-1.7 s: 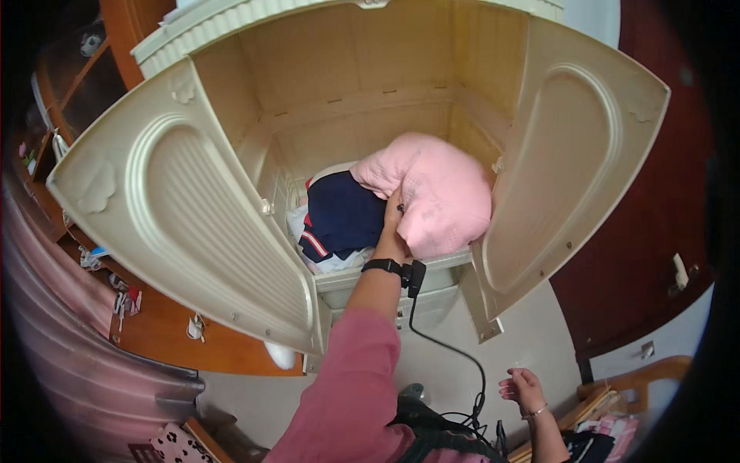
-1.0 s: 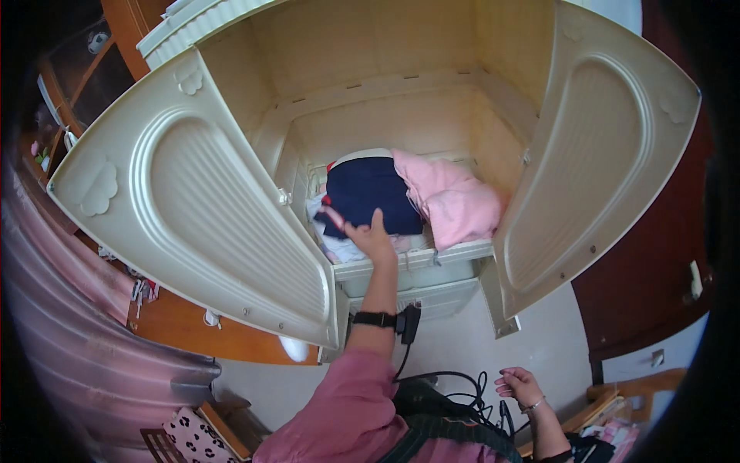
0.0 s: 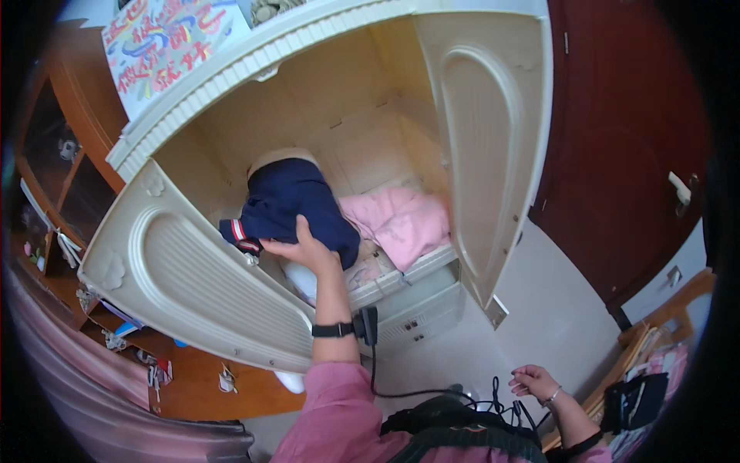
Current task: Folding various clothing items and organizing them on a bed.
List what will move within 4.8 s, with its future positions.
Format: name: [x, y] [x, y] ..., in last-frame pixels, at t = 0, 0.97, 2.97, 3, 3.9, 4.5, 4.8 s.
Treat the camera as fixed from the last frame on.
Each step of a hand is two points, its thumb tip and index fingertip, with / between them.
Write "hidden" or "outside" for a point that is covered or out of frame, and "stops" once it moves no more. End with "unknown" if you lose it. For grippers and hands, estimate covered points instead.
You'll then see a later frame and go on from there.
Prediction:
navy sweatpants with red and white stripes: [295, 208] [603, 450] hidden hidden hidden [657, 387] [636, 410]
left hand: [303, 221]/[265, 231] [646, 374]/[641, 385] unknown
right hand: [517, 375]/[513, 373] [615, 429]/[622, 417] unknown

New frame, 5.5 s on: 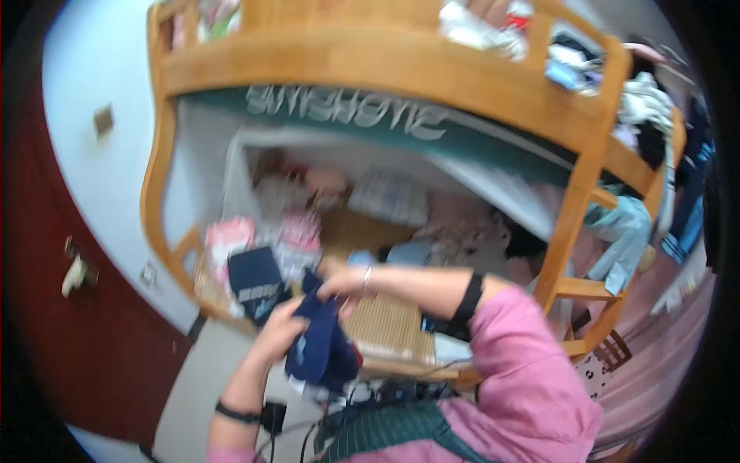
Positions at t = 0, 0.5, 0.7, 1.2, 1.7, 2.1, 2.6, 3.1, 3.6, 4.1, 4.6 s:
navy sweatpants with red and white stripes: [320, 341] [325, 245] [390, 192] [364, 313] [367, 318] [376, 312] [381, 313] [378, 314] [379, 313] [364, 313] [373, 288]
left hand: [306, 325]/[318, 303] [264, 225]/[266, 217] [334, 224]/[338, 207] [392, 348]/[394, 344] [410, 354]/[404, 347] [405, 358]/[408, 343] [395, 359]/[404, 345] [397, 358]/[401, 354] [408, 355]/[414, 347] [411, 364]/[417, 352] [365, 317]/[365, 322]
right hand: [320, 299]/[322, 288] [365, 161]/[361, 152] [437, 175]/[432, 160] [441, 337]/[441, 337] [443, 340]/[440, 341] [446, 335]/[444, 324] [444, 332]/[445, 329] [439, 332]/[439, 332] [445, 332]/[429, 339] [416, 343]/[408, 348] [418, 294]/[418, 288]

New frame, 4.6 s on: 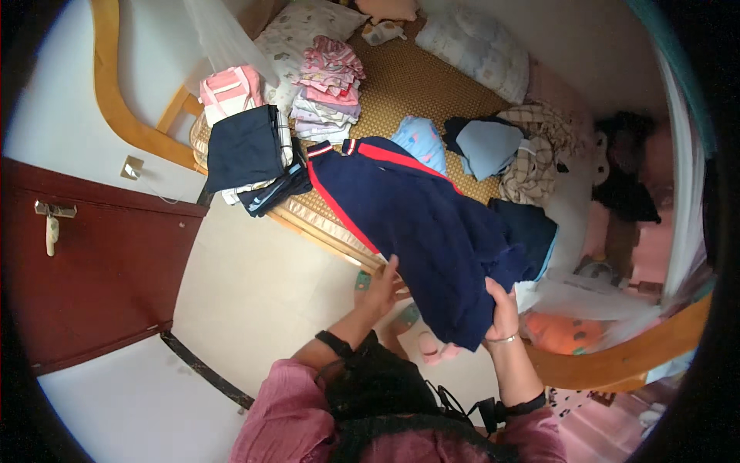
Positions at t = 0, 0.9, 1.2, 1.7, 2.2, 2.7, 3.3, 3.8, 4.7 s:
navy sweatpants with red and white stripes: [422, 231] [535, 197] [453, 224] [430, 249] [434, 258] [424, 257] [415, 258] [433, 220] [420, 222]
left hand: [397, 257]/[397, 255] [282, 236]/[287, 228] [291, 241]/[295, 236] [301, 244]/[305, 239] [285, 245]/[284, 239] [274, 245]/[278, 240] [292, 217]/[283, 198] [314, 137]/[309, 126] [392, 209]/[390, 209]
right hand: [487, 283]/[491, 261] [677, 201]/[678, 184] [569, 267]/[575, 252] [503, 293]/[509, 286] [494, 311]/[494, 309] [472, 310]/[469, 313] [503, 315]/[497, 316] [522, 302]/[517, 300] [494, 297]/[498, 293]

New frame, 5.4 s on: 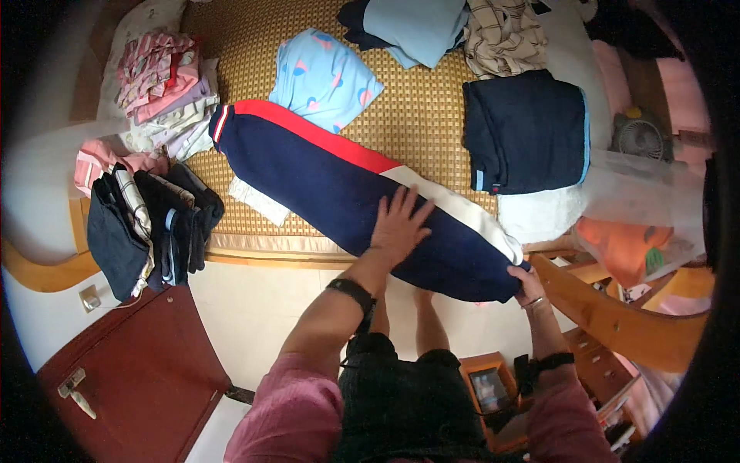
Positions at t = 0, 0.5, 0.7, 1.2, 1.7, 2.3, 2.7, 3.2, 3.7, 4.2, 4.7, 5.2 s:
navy sweatpants with red and white stripes: [364, 199] [370, 211] [347, 190] [333, 185] [361, 178] [382, 193] [354, 202] [341, 196] [354, 205] [364, 179] [328, 193] [340, 195]
left hand: [427, 227]/[432, 199] [463, 248]/[462, 229] [339, 232]/[356, 231] [398, 222]/[382, 189] [266, 142]/[254, 162] [415, 269]/[408, 245] [392, 286]/[341, 237] [339, 239]/[317, 219] [360, 217]/[370, 205] [382, 210]/[374, 207] [266, 259]/[259, 246] [305, 241]/[256, 232]
right hand: [510, 269]/[507, 259] [488, 268]/[495, 259] [426, 262]/[434, 233] [425, 242]/[431, 230] [479, 224]/[482, 213] [470, 221]/[457, 212] [417, 211]/[438, 173] [413, 199]/[420, 163] [377, 223]/[375, 191] [378, 213]/[386, 166] [466, 138]/[463, 116] [402, 183]/[389, 138]

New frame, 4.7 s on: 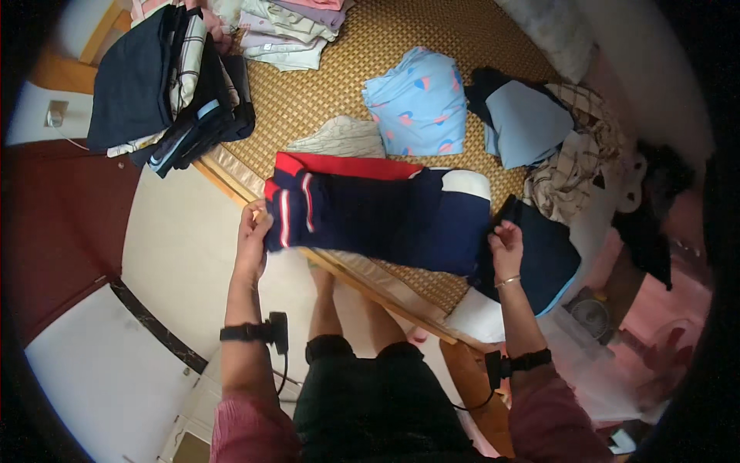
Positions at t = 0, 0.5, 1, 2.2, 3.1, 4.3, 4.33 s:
navy sweatpants with red and white stripes: [382, 211] [377, 213] [392, 220] [439, 229] [469, 212] [438, 200] [438, 200]
left hand: [276, 218]/[274, 199] [307, 220]/[274, 182] [245, 209]/[235, 194] [346, 228]/[334, 214] [422, 330]/[427, 307] [285, 323]/[281, 316] [284, 327]/[280, 319]
right hand: [489, 239]/[498, 223] [418, 233]/[436, 194] [534, 262]/[539, 251] [515, 263]/[526, 250] [468, 286]/[499, 262] [347, 199]/[330, 167] [348, 194]/[331, 163]

